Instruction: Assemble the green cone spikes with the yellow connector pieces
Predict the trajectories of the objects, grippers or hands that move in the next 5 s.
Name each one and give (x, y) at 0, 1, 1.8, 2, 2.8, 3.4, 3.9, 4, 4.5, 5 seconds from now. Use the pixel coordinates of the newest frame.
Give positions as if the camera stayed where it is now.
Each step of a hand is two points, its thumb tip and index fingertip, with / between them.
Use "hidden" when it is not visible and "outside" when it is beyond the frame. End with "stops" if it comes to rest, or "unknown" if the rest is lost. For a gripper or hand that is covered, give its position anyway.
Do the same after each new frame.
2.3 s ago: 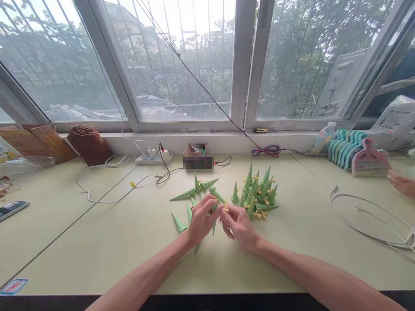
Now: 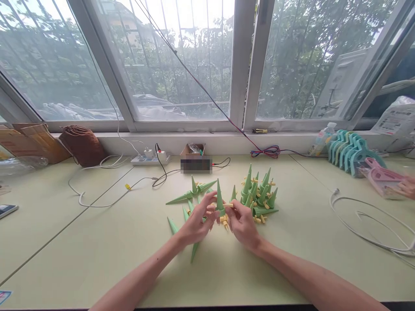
green plastic cone spike: (220, 199) (219, 203) (219, 208) (218, 211) (220, 204) (218, 207) (216, 213) (217, 211) (220, 204) (220, 203)
left hand: (219, 211)/(219, 194) (219, 212)/(222, 203) (216, 199)/(217, 196) (218, 204)/(218, 198) (219, 210)/(221, 198) (214, 196)/(215, 202) (217, 203)/(220, 204) (219, 205)/(220, 203) (218, 209)/(220, 195) (218, 207)/(222, 198)
right hand: (225, 207)/(232, 218) (226, 207)/(226, 216) (228, 205)/(226, 209) (226, 208)/(224, 213) (228, 207)/(228, 217) (227, 209)/(225, 214) (224, 212)/(223, 219) (224, 212)/(223, 220) (227, 209)/(227, 219) (228, 209)/(228, 219)

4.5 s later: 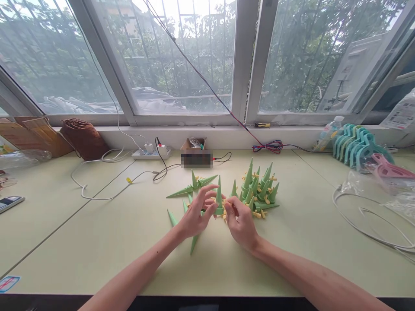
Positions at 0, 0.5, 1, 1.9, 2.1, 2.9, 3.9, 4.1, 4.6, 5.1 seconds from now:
green plastic cone spike: (219, 199) (220, 197) (216, 199) (217, 199) (217, 201) (218, 208) (219, 203) (219, 201) (220, 199) (216, 205)
left hand: (218, 203)/(219, 189) (217, 202)/(222, 192) (211, 190)/(216, 195) (217, 194)/(216, 197) (218, 195)/(218, 196) (219, 202)/(220, 193) (219, 205)/(222, 194) (217, 205)/(222, 194) (218, 203)/(223, 193) (215, 193)/(221, 193)

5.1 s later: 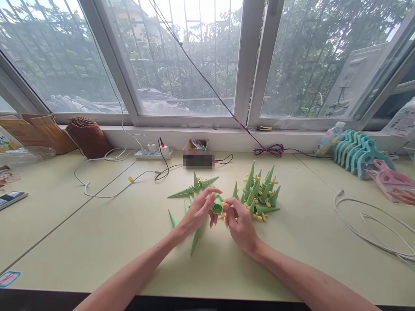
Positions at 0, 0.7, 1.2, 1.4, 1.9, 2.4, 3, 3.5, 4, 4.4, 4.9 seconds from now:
green plastic cone spike: (217, 206) (219, 200) (220, 196) (220, 197) (220, 203) (220, 205) (222, 213) (222, 205) (223, 202) (220, 206) (221, 202)
left hand: (217, 194)/(223, 194) (221, 203)/(221, 192) (220, 207)/(218, 183) (220, 207)/(224, 188) (220, 207)/(230, 196) (219, 198)/(220, 192) (224, 211)/(223, 198) (223, 211)/(225, 199) (223, 206)/(221, 190) (221, 194)/(223, 194) (223, 208)/(221, 188)
right hand: (225, 205)/(223, 211) (225, 205)/(225, 213) (226, 203)/(227, 213) (227, 203)/(228, 212) (228, 202)/(229, 214) (229, 203)/(227, 212) (229, 203)/(230, 215) stops

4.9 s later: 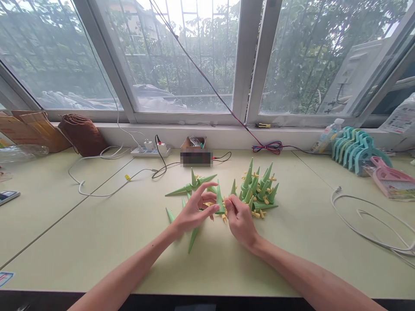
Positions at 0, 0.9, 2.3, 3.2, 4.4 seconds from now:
green plastic cone spike: (219, 200) (218, 201) (219, 208) (218, 215) (217, 214)
left hand: (220, 205)/(219, 186) (214, 196)/(220, 189) (222, 208)/(224, 199) (221, 203)/(220, 202) (221, 201)/(226, 198)

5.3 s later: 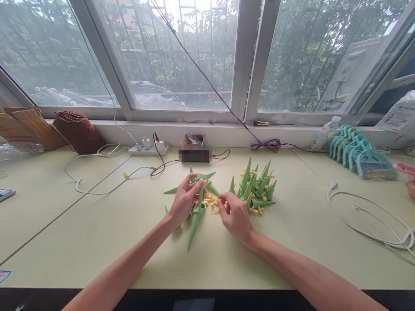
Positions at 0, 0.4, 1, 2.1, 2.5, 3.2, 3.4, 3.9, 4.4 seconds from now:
green plastic cone spike: (201, 194) (205, 197) (206, 199) (203, 202) (203, 203) (206, 204) stops
small yellow connector piece: hidden hidden (213, 200) (220, 194) stops
left hand: (205, 180)/(203, 179) (209, 184)/(205, 183) (211, 185)/(206, 184) (210, 186)/(208, 182) (212, 188)/(211, 185) (212, 189)/(213, 188) stops
right hand: (220, 201)/(217, 203) (215, 210)/(208, 208) (215, 209)/(212, 216) (222, 197)/(219, 196) (222, 198)/(219, 196) (221, 199)/(217, 197) (220, 199)/(217, 198) (220, 198)/(218, 202) (218, 200)/(217, 199)

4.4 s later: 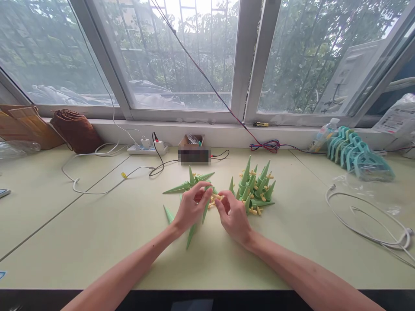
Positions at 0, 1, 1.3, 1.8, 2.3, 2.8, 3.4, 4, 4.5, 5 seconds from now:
right hand: (217, 201)/(217, 199) (217, 199)/(217, 203) (218, 201)/(217, 203) (217, 201)/(217, 203) (217, 200)/(218, 203) (219, 199)/(220, 209) stops

